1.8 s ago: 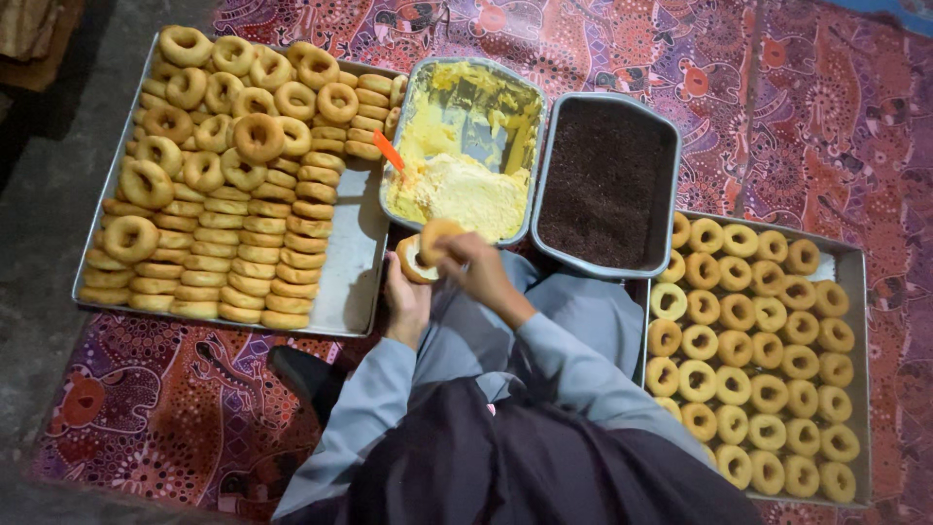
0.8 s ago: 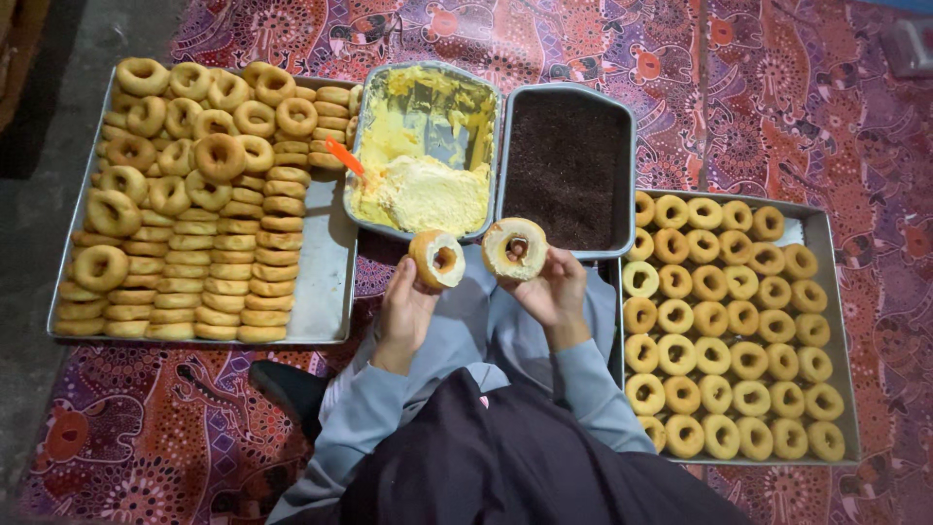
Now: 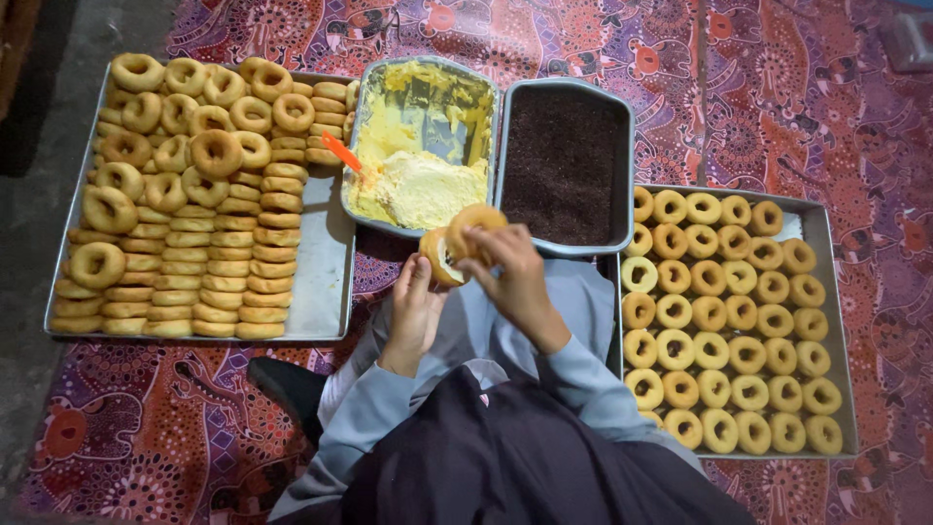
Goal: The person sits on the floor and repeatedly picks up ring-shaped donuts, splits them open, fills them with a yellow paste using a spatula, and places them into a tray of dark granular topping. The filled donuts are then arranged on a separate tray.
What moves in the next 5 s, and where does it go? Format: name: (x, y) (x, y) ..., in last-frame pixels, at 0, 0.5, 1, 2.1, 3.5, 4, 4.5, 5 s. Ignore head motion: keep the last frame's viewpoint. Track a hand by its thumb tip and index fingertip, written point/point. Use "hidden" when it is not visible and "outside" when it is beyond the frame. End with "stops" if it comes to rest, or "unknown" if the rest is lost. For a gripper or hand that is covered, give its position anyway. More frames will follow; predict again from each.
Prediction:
golden ring donut: (440, 257) (455, 267) (461, 257) (359, 262) (487, 238) (498, 241) (546, 210) (535, 203)
golden ring donut: (475, 232) (498, 216) (520, 219) (534, 207) (572, 205) (535, 210) (594, 202) (563, 173)
left hand: (418, 259)/(438, 245) (425, 264)/(448, 248) (434, 260)/(455, 243) (326, 267)/(346, 245) (453, 230)/(480, 220) (477, 229)/(497, 222) (551, 211)/(541, 202) (525, 198)/(540, 192)
right hand: (464, 263)/(471, 226) (481, 240)/(489, 212) (513, 232)/(524, 210) (563, 203)/(543, 191) (604, 210)/(575, 188) (544, 229)/(538, 209) (612, 205)/(602, 196) (573, 193)/(580, 171)

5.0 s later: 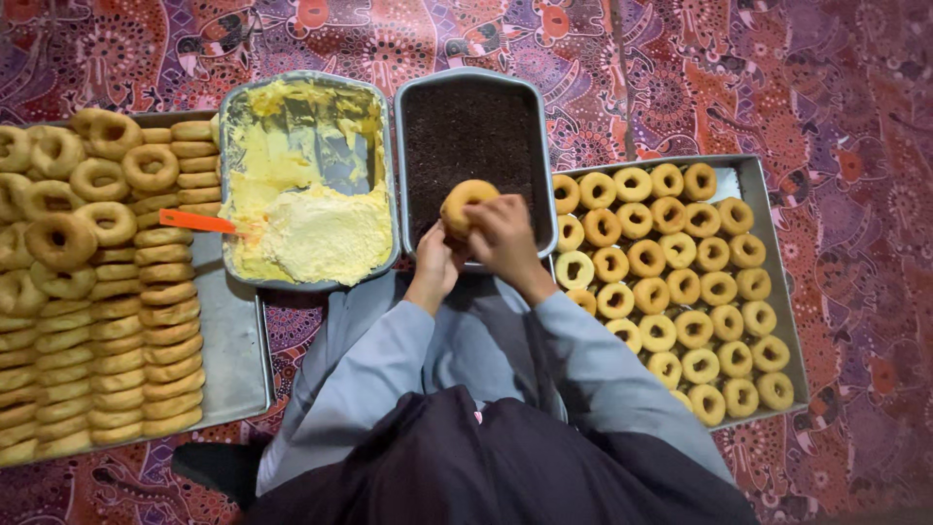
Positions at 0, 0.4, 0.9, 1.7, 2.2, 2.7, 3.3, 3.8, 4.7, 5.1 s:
orange spatula: (198, 222) (198, 222) (198, 222) (198, 222) (198, 222) (198, 222) (198, 222) (198, 222) (342, 186) (451, 223)
golden ring donut: (453, 223) (502, 206) (740, 174) hidden hidden hidden hidden hidden hidden hidden
golden ring donut: (469, 204) (525, 206) (758, 164) (732, 179) stops
golden ring donut: hidden hidden hidden hidden hidden hidden (321, 386) (314, 361) (389, 364) (383, 363)
golden ring donut: hidden hidden hidden hidden hidden hidden (355, 356) (318, 355) (409, 358) (404, 355)
left hand: (441, 220)/(457, 209) (469, 216)/(468, 206) (263, 347)/(249, 338) (199, 456)/(194, 452) (221, 392)/(145, 414) (212, 395)/(164, 399) (315, 388)/(295, 364) (310, 352)/(309, 338) (380, 368)/(382, 322) (375, 368)/(377, 322)
right hand: (485, 223)/(488, 199) (545, 212)/(537, 204) (763, 163)/(778, 165) (758, 167)/(779, 160) (622, 233)/(631, 219) (427, 327)/(422, 314) (364, 365)/(352, 333) (325, 392)/(310, 370) (381, 178)/(383, 178) (474, 241)/(462, 226)

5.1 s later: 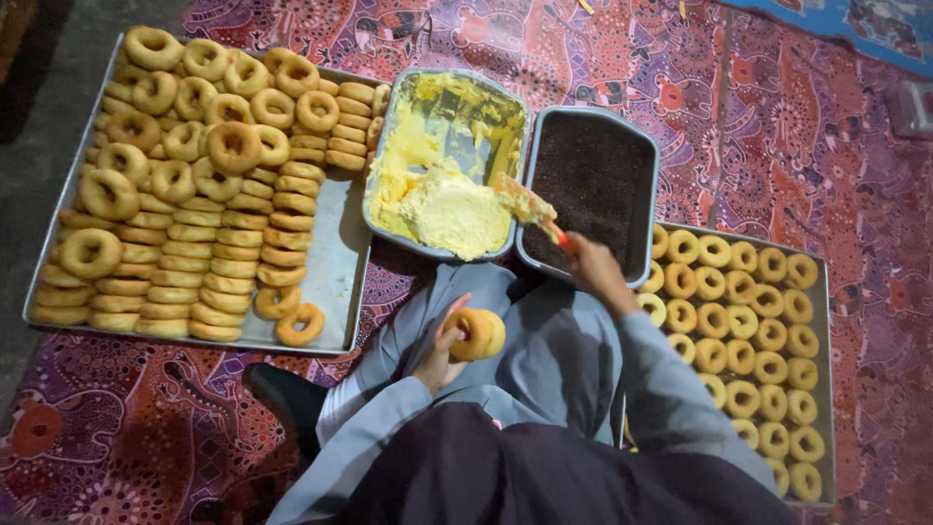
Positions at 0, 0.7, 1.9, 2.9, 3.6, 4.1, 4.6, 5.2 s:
orange spatula: (554, 232) (471, 290) (431, 182) (365, 181) stops
golden ring donut: (466, 335) (381, 328) (440, 313) (400, 264) (400, 261) (414, 257) (562, 234) (558, 232)
golden ring donut: (488, 334) (404, 321) (420, 315) (450, 198) (416, 229) (465, 230) (590, 244) (605, 210)
left hand: (461, 336)/(469, 298) (364, 326)/(383, 297) (413, 313)/(421, 298) (367, 254)/(392, 246) (372, 253)/(392, 244) (388, 247)/(412, 234) (554, 248)/(549, 243) (551, 223)/(567, 222)
right hand: (573, 253)/(565, 237) (476, 311)/(467, 300) (448, 185)/(447, 173) (439, 212)/(436, 200) (427, 252)/(422, 235) (460, 262)/(454, 239) (598, 249)/(600, 241) (614, 228)/(624, 211)

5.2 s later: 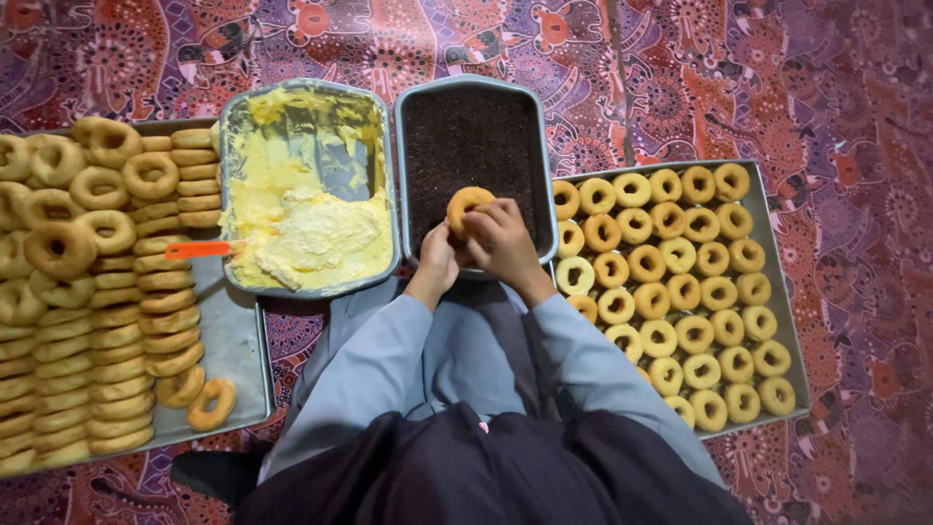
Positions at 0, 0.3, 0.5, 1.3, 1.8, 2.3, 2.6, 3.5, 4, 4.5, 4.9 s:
golden ring donut: (458, 226) (486, 217) (580, 213) hidden hidden hidden hidden hidden hidden hidden hidden
golden ring donut: (471, 210) (501, 206) (596, 203) (576, 223) stops
golden ring donut: hidden hidden hidden hidden (287, 372) (291, 340) (288, 326) (288, 313) (413, 265) (454, 225) (468, 226)
golden ring donut: hidden hidden hidden hidden (292, 350) (304, 248) (277, 307) (295, 315) (478, 250) (499, 215) (479, 206)
left hand: (447, 219)/(464, 213) (470, 214)/(484, 211) (439, 246)/(444, 233) (188, 341)/(157, 356) (284, 369)/(259, 360) (250, 339)/(287, 322) (253, 324)/(277, 302) (253, 316)/(281, 290) (400, 259)/(415, 248) (441, 224)/(451, 224) (456, 221)/(471, 211)
right hand: (487, 226)/(491, 207) (518, 203)/(522, 189) (600, 200)/(599, 201) (512, 268)/(528, 252) (312, 363)/(297, 338) (304, 277)/(295, 268) (298, 318)/(287, 306) (320, 334)/(298, 325) (471, 256)/(472, 245) (510, 225)/(509, 210) (504, 210)/(509, 190)

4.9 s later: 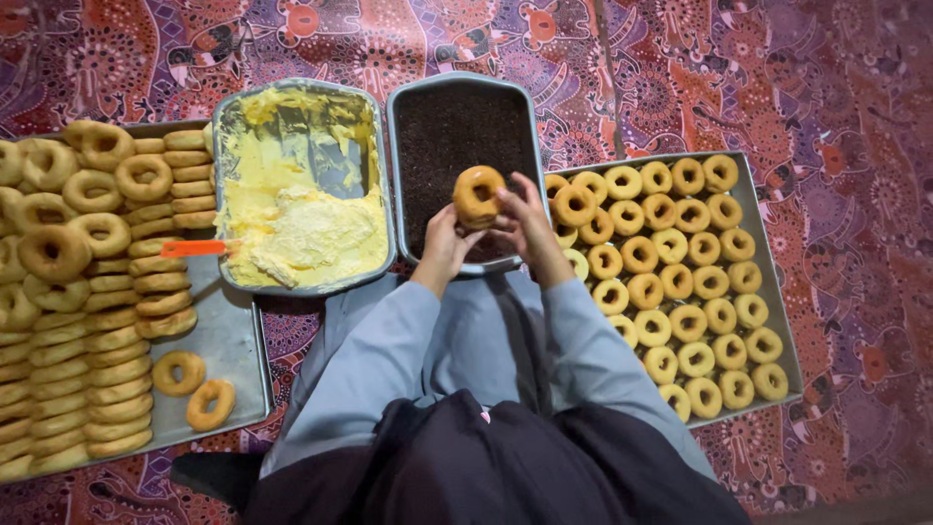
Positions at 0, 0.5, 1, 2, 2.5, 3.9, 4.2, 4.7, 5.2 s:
golden ring donut: (480, 193) (627, 185) (616, 198) stops
golden ring donut: hidden hidden hidden (292, 338) (290, 317) (369, 271) (446, 222) (460, 222) (467, 196)
golden ring donut: hidden hidden hidden (281, 268) (288, 256) (396, 252) (485, 214) (480, 199) (500, 186)
left hand: (457, 209)/(472, 198) (332, 313)/(330, 301) (182, 296)/(144, 309) (255, 334)/(291, 314) (253, 324)/(274, 299) (344, 273)/(365, 253) (449, 238)/(441, 229) (444, 217)/(460, 206) (455, 189)/(467, 191)
right hand: (505, 195)/(510, 175) (642, 181)/(634, 186) (611, 212)/(628, 205) (308, 285)/(300, 270) (311, 272)/(296, 257) (415, 268)/(410, 249) (495, 215)/(496, 207) (487, 224)/(482, 206) (495, 209)/(502, 184)

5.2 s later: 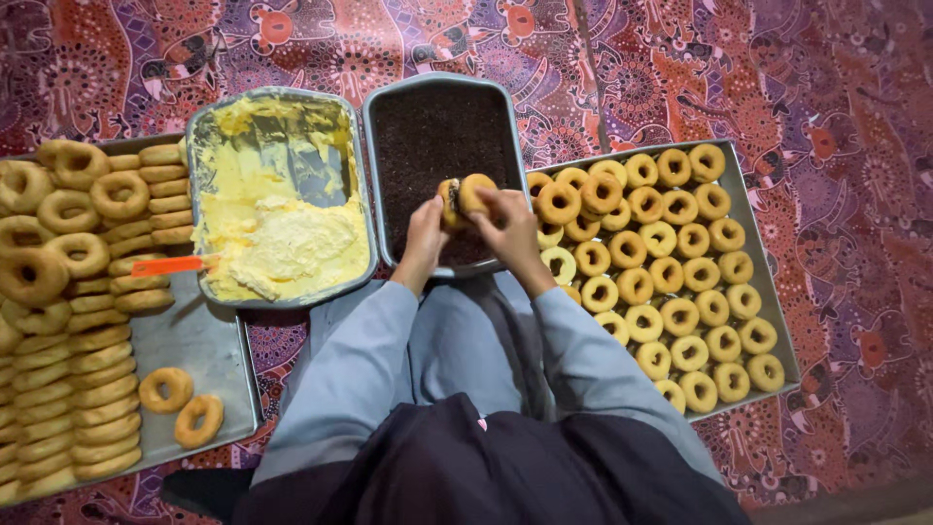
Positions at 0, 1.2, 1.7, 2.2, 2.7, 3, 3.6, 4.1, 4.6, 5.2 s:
golden ring donut: (450, 204) (581, 189) hidden hidden hidden hidden hidden hidden hidden hidden
golden ring donut: (477, 197) (600, 178) (647, 196) (624, 204) stops
golden ring donut: hidden hidden hidden hidden (270, 390) (282, 382) (265, 342) (265, 337) (301, 323) (410, 249)
golden ring donut: hidden hidden hidden hidden (271, 375) (282, 371) (243, 342) (247, 338) (294, 310) (449, 232)
left hand: (438, 198)/(451, 199) (450, 223)/(428, 195) (224, 387)/(202, 384) (147, 280)/(123, 296) (257, 379)/(240, 377) (244, 366)/(273, 347) (230, 340)/(260, 314) (233, 337)/(260, 312) (262, 324)/(292, 297) (407, 259)/(406, 255)
right hand: (477, 218)/(482, 192) (620, 187)/(609, 182) (657, 186)/(653, 187) (568, 219)/(587, 212) (294, 385)/(272, 358) (300, 382)/(292, 360) (270, 346)/(253, 334) (271, 348)/(252, 332) (309, 336)/(291, 319) (447, 237)/(442, 225)

